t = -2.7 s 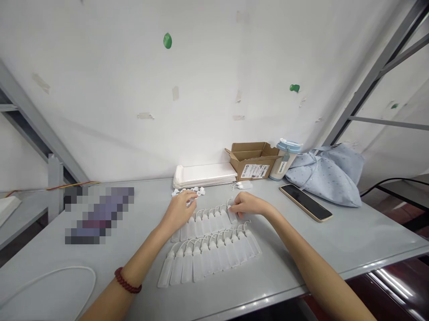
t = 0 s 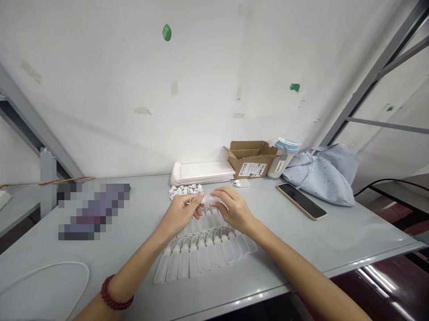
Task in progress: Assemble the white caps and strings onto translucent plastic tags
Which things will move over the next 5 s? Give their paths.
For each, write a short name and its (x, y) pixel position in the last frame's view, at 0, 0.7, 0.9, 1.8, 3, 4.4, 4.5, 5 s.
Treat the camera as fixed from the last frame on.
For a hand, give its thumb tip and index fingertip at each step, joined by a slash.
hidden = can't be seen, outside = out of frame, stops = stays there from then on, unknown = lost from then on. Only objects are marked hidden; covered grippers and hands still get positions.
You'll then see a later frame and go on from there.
translucent plastic tag with string: (211, 200) (213, 199) (212, 199) (212, 199) (215, 201) (242, 185) stops
small white cap: (202, 199) (204, 198) (203, 199) (204, 198) (208, 201) (237, 186) stops
left hand: (207, 195)/(206, 208) (209, 199)/(208, 200) (205, 193)/(204, 209) (207, 197)/(207, 204) (210, 204)/(209, 206) (190, 202)/(194, 203) stops
right hand: (213, 201)/(210, 197) (213, 201)/(210, 196) (212, 202)/(210, 197) (213, 198)/(210, 200) (216, 193)/(223, 207) (243, 180)/(247, 188) stops

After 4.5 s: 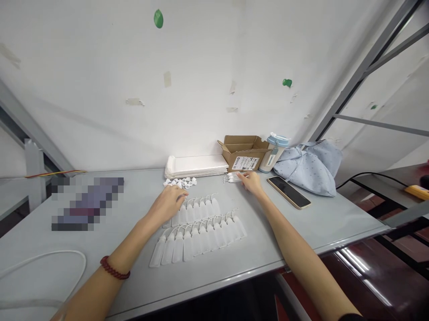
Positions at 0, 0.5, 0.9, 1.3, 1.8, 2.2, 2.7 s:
right hand: (238, 173)/(241, 180) (238, 174)/(239, 179) (236, 176)/(237, 180) (230, 180)/(233, 185) (215, 204)/(225, 209) (216, 200)/(223, 204) (221, 197)/(228, 202)

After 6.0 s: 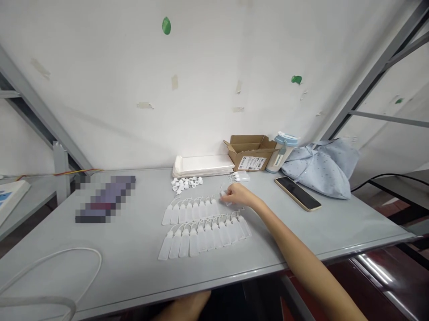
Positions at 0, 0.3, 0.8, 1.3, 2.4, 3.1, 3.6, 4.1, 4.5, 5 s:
translucent plastic tag with string: (224, 197) (223, 188) (208, 194) (207, 197) (210, 194) stops
small white cap: hidden (228, 255) (195, 187) (200, 190) (202, 192) (201, 192) (203, 193) stops
left hand: (241, 307)/(244, 304) (241, 274)/(241, 269) (202, 184)/(200, 188) (204, 185)/(209, 187) (203, 188)/(209, 192) (201, 186)/(204, 188) (206, 194)/(206, 188) (207, 193)/(206, 198) (208, 195)/(209, 194) (207, 190)/(208, 200)
right hand: (223, 198)/(232, 200) (220, 191)/(226, 192) (204, 197)/(209, 196) (205, 199)/(210, 198) (207, 197)/(213, 195) (207, 199)/(213, 193) (207, 199)/(213, 193) (207, 198)/(213, 193) (207, 199)/(215, 194) (209, 197)/(216, 192)

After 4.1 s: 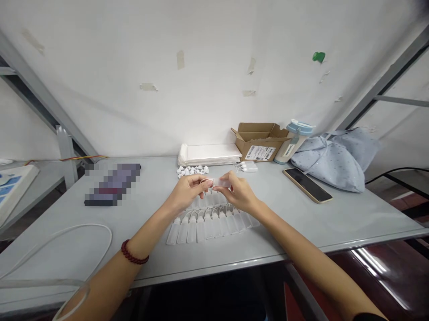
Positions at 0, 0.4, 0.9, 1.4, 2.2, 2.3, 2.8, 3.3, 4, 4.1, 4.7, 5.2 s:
translucent plastic tag with string: (219, 183) (220, 183) (222, 182) (221, 181) (223, 180) (223, 180) (223, 177) (254, 171) (255, 171) (255, 172) (256, 177) (256, 177)
small white cap: (211, 182) (212, 182) (212, 182) (211, 183) (215, 183) (215, 183) (218, 178) (248, 172) (248, 173) (249, 173) (249, 175) (250, 177)
left hand: (216, 182)/(214, 187) (216, 184)/(217, 182) (215, 178)/(216, 189) (215, 180)/(211, 193) (217, 181)/(217, 195) (218, 182)/(216, 197) (210, 180)/(209, 184) (185, 178)/(188, 179) (187, 180)/(188, 177) (187, 180)/(189, 177) (192, 174)/(192, 170) (195, 177)/(196, 173)
right hand: (214, 187)/(220, 182) (214, 188)/(223, 183) (217, 186)/(224, 181) (218, 184)/(218, 179) (219, 183)/(220, 181) (220, 181)/(220, 182) (224, 174)/(227, 178) (249, 172)/(251, 171) (252, 176)/(255, 169) (252, 176)/(256, 168) (229, 184)/(230, 186) (224, 197)/(225, 199)

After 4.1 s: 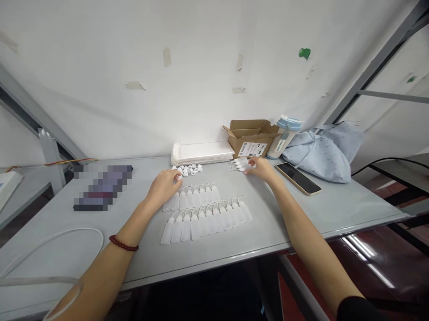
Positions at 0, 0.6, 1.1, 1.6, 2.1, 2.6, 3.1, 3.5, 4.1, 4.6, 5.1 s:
translucent plastic tag with string: (216, 193) (216, 193) (216, 194) (216, 193) (219, 181) (214, 181) stops
small white cap: (180, 177) (179, 175) (182, 176) (186, 175) (195, 180) (202, 181) stops
left hand: (180, 180)/(182, 176) (185, 173)/(185, 170) (188, 176)/(188, 172) (189, 178)/(190, 172) (199, 181)/(196, 179) (205, 183)/(204, 179) (203, 179)/(203, 177) (205, 183)/(204, 180) (206, 180)/(203, 185) (204, 176)/(203, 185) (205, 179)/(207, 183)
right hand: (245, 173)/(248, 165) (222, 182)/(223, 184) (217, 194)/(219, 196) (216, 190)/(227, 196) (216, 182)/(223, 185) (211, 184)/(214, 181) (209, 186)/(211, 181) stops

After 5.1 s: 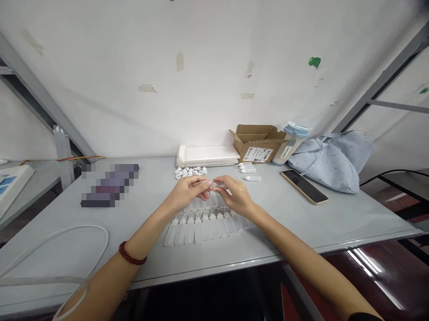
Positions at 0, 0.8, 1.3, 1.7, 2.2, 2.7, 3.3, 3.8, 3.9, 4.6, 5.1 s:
translucent plastic tag with string: (218, 185) (217, 185) (215, 182) (215, 182) (214, 182) (218, 183) (220, 181) (252, 167) (251, 167) (256, 173) (256, 175)
small white cap: (210, 184) (210, 187) (206, 184) (209, 185) (207, 183) (210, 184) (214, 184) (246, 169) (245, 168) (250, 173) (250, 175)
left hand: (212, 182)/(213, 186) (213, 184)/(213, 191) (209, 179)/(209, 193) (212, 185)/(210, 195) (211, 178)/(209, 195) (211, 180)/(210, 193) (212, 183)/(210, 195) (184, 178)/(187, 177) stops
right hand: (215, 188)/(214, 184) (216, 183)/(218, 179) (217, 184)/(213, 179) (220, 182)/(216, 183) (219, 180)/(215, 180) (219, 181)/(216, 182) (226, 171)/(223, 182) (254, 160)/(255, 166) (255, 164)/(257, 168) (253, 173)/(258, 173) (255, 179)/(259, 172)

